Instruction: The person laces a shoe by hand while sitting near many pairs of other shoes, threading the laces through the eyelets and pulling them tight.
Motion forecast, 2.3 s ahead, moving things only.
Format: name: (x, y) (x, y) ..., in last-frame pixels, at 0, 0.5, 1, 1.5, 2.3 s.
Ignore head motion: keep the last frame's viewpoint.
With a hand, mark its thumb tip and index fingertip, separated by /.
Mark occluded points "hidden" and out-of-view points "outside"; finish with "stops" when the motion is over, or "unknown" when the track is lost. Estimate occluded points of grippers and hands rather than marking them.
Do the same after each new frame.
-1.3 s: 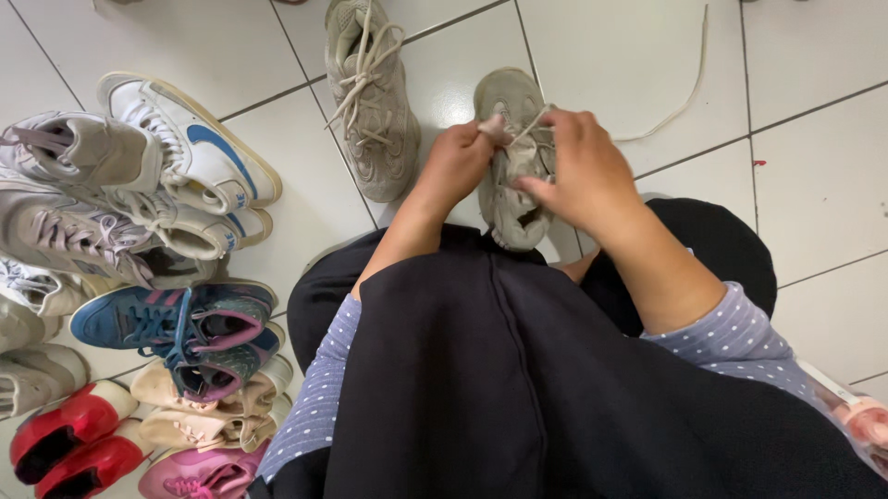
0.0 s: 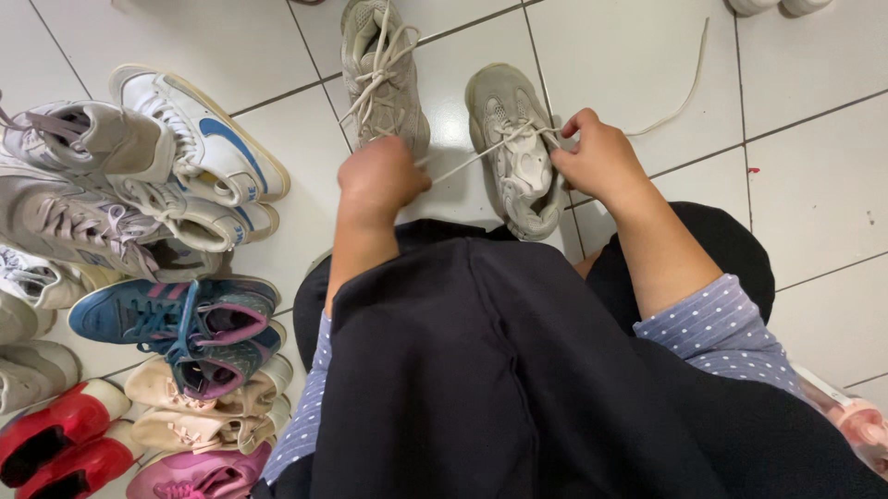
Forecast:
left hand: (422, 184)/(407, 175) (496, 148)/(491, 147) (491, 160)/(493, 149) (493, 152)/(482, 172) (505, 152)/(494, 152)
right hand: (551, 157)/(564, 142) (538, 133)/(525, 120) (529, 139)/(531, 137) (516, 145)/(518, 141) (519, 150)/(524, 144)

